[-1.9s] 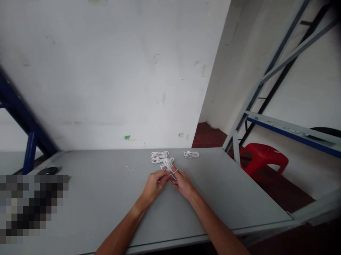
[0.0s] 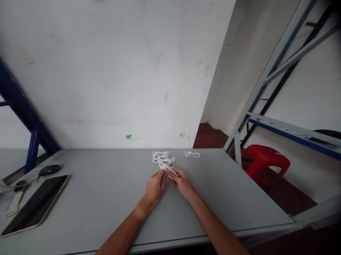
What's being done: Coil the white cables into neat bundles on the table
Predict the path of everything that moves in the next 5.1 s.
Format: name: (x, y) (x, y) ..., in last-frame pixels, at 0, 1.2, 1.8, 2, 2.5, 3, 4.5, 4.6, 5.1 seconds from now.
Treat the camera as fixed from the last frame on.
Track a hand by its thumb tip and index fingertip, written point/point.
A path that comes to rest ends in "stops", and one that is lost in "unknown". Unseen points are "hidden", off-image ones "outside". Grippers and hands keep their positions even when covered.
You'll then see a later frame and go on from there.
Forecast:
white cable: (168, 169) (164, 170) (163, 171) (163, 172) (163, 174) (163, 175) (165, 175) stops
left hand: (167, 174)/(169, 177) (169, 173)/(162, 169) (169, 173)/(165, 170) (169, 173)/(164, 171) (167, 173)/(165, 170) (167, 175)/(167, 173) (167, 175)/(164, 179) (168, 175)/(164, 180) (168, 173)/(169, 175)
right hand: (169, 172)/(166, 168) (170, 171)/(165, 169) (169, 171)/(167, 173) (168, 173)/(166, 175) (168, 174)/(167, 170) (168, 176)/(164, 175) (168, 180)/(166, 185) (168, 181)/(166, 186) (168, 174)/(169, 182)

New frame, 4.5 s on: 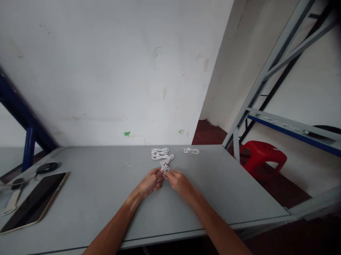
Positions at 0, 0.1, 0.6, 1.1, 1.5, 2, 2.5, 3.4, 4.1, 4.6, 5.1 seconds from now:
white cable: (163, 171) (163, 172) (164, 170) (162, 171) (162, 173) (166, 167) (167, 166) (161, 157) (158, 158) stops
left hand: (166, 171)/(162, 175) (166, 171)/(162, 176) (167, 169)/(167, 171) (164, 168)/(165, 171) (165, 169)/(165, 174) (167, 170)/(168, 169) (167, 172)/(169, 167) (160, 163)/(160, 155) (157, 190)/(157, 173) (156, 188)/(157, 174) (142, 166)/(141, 163)
right hand: (167, 176)/(164, 181) (167, 177)/(165, 182) (167, 170)/(168, 178) (166, 172)/(165, 171) (166, 174)/(165, 177) (166, 169)/(168, 177) (168, 169)/(170, 175) (175, 162)/(174, 167) (166, 189)/(168, 171) (172, 178)/(172, 168) (189, 155)/(190, 149)

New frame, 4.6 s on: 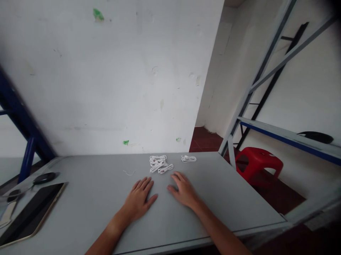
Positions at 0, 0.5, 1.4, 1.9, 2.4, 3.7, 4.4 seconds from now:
white cable: (189, 159) (185, 158) (159, 181) (160, 183) (157, 179) stops
left hand: (155, 197)/(155, 182) (140, 174)/(140, 172) (158, 184)/(159, 181) (150, 178)/(151, 176) (141, 174)/(142, 173) (123, 169)/(127, 178) (141, 175)/(139, 184)
right hand: (170, 186)/(170, 176) (186, 163)/(187, 156) (156, 187)/(160, 182) (163, 179)/(166, 177) (168, 178)/(174, 179) (185, 172)/(187, 172) (172, 185)/(171, 180)

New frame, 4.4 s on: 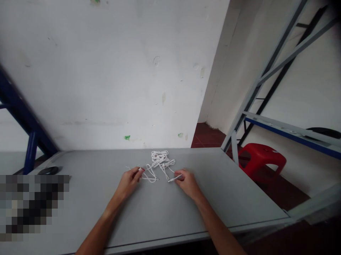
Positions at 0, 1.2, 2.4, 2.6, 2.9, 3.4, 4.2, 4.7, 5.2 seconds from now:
white cable: (158, 172) (156, 177) (156, 174) (157, 174) (160, 177) (159, 179) (160, 180) (161, 177) (159, 180)
left hand: (143, 170)/(141, 179) (146, 177)/(147, 175) (142, 169)/(139, 167) (140, 166)/(140, 166) (151, 172)/(153, 174) (154, 175)/(153, 184) (153, 175)/(155, 180) (153, 177)/(157, 178) (154, 174)/(154, 184)
right hand: (175, 180)/(173, 175) (168, 178)/(172, 187) (170, 176)/(174, 184) (172, 173)/(170, 180) (173, 172)/(168, 175) (170, 177)/(166, 174) (171, 176)/(168, 177) stops

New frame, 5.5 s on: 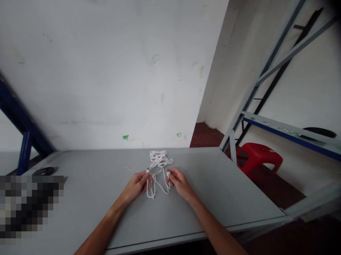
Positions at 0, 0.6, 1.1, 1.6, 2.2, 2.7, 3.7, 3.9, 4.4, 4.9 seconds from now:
white cable: (158, 181) (161, 178) (159, 168) (160, 170) (161, 171) (155, 175) (159, 166) (157, 166) (160, 176) (159, 174)
left hand: (150, 172)/(152, 182) (146, 177)/(142, 183) (129, 167)/(132, 168) (132, 167)/(133, 171) (136, 165)/(139, 169) (137, 166)/(139, 169) (145, 161)/(150, 164) (142, 160)/(149, 159) (154, 166)/(158, 179) (162, 173)/(162, 171)
right hand: (169, 173)/(167, 175) (177, 176)/(176, 177) (186, 166)/(185, 168) (190, 165)/(192, 168) (185, 165)/(186, 167) unknown

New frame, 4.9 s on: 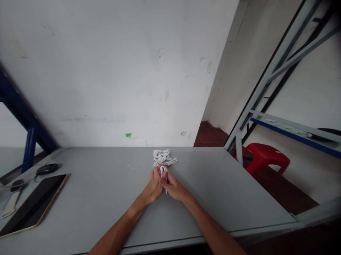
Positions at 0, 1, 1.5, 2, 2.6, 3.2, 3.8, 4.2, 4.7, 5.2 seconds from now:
white cable: (163, 174) (163, 179) (171, 170) (171, 171) (167, 172) (162, 171) (160, 172) (160, 172) (159, 172) (158, 174)
thin white twist tie: (133, 168) (133, 168) (130, 167) (154, 165) (163, 173) hidden hidden hidden hidden hidden
left hand: (166, 173)/(166, 171) (160, 169)/(160, 176) (131, 172)/(134, 171) (150, 170)/(151, 173) (165, 177)/(169, 178) (165, 176)/(162, 176) (164, 176)/(164, 174) (164, 175)/(165, 173) (163, 175)/(162, 174) unknown
right hand: (161, 178)/(159, 165) (163, 182)/(161, 179) (168, 172)/(171, 178) (167, 180)/(170, 177) (162, 179)/(162, 180) (162, 181)/(158, 168) (163, 176)/(157, 169) (164, 175)/(163, 173) (162, 177)/(161, 181) (161, 179)/(156, 179)

